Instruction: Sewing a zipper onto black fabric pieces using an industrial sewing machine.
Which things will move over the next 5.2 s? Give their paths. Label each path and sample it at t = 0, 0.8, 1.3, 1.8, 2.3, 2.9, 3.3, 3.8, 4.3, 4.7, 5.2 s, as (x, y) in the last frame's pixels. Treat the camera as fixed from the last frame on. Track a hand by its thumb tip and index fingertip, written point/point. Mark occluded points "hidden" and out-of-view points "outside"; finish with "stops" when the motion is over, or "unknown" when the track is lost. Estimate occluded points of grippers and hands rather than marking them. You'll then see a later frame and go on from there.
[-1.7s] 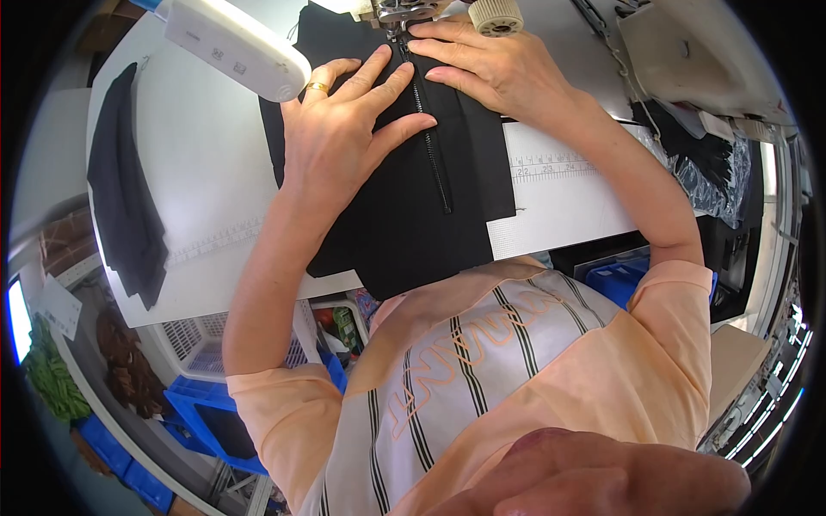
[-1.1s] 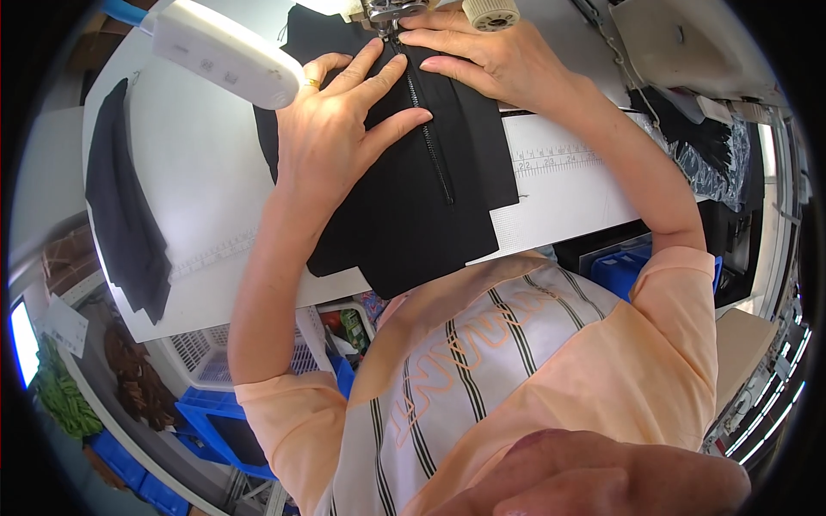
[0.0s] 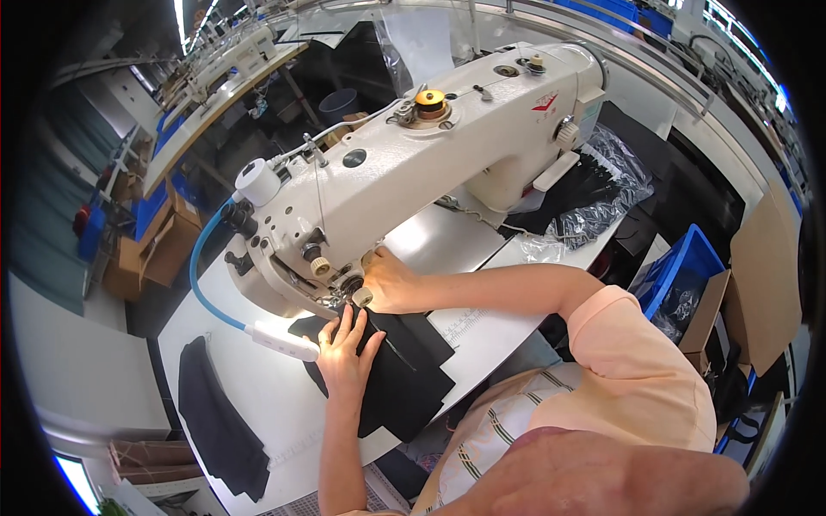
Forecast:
black fabric piece with zipper: (390, 368) (386, 365) (372, 351) (368, 357) (364, 346) (359, 344) (361, 354) (363, 351) (363, 352) (377, 358) (379, 358)
left hand: (383, 337)/(364, 313) (377, 335)/(359, 312) (446, 407)/(410, 368) (425, 392)/(409, 366) (390, 360)/(380, 360) (362, 354)/(357, 355) (374, 366)/(364, 357) (367, 361)/(358, 352) (389, 376)/(384, 363) (419, 401)/(413, 378) (421, 400)/(415, 380)
right hand: (353, 294)/(357, 287) (381, 308)/(366, 294) (451, 394)/(438, 381) (429, 377)/(432, 369) (448, 369)/(437, 366) (418, 364)/(410, 361) (412, 366)/(406, 361) (427, 377)/(415, 373) (434, 376)/(422, 372) (449, 398)/(434, 389) (451, 401)/(435, 390)

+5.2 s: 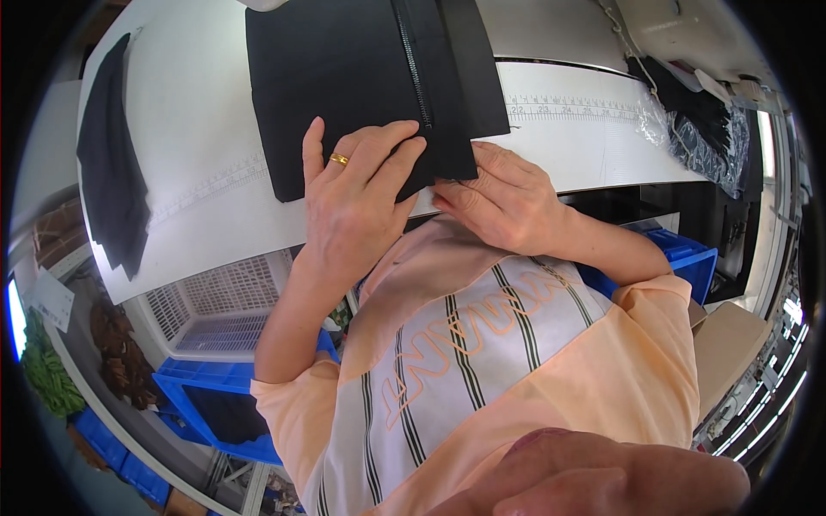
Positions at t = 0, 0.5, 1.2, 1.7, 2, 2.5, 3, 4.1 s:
black fabric piece with zipper: (374, 88) (375, 88) (380, 86) (376, 75) (373, 60) (372, 54) (373, 51) (365, 41)
left hand: (401, 182)/(415, 146) (426, 203)/(421, 142) (404, 107)/(395, 54) (400, 87)/(392, 34) (396, 56)/(390, 7) (384, 41)/(375, 9) (384, 37)/(371, 0) (388, 70)/(381, 37)
right hand: (443, 206)/(436, 178) (457, 157)/(433, 127) (457, 164)/(432, 130) (453, 145)/(426, 106) (446, 112)/(420, 74) (436, 92)/(413, 60) (437, 89)/(413, 58) (440, 50)/(426, 13)

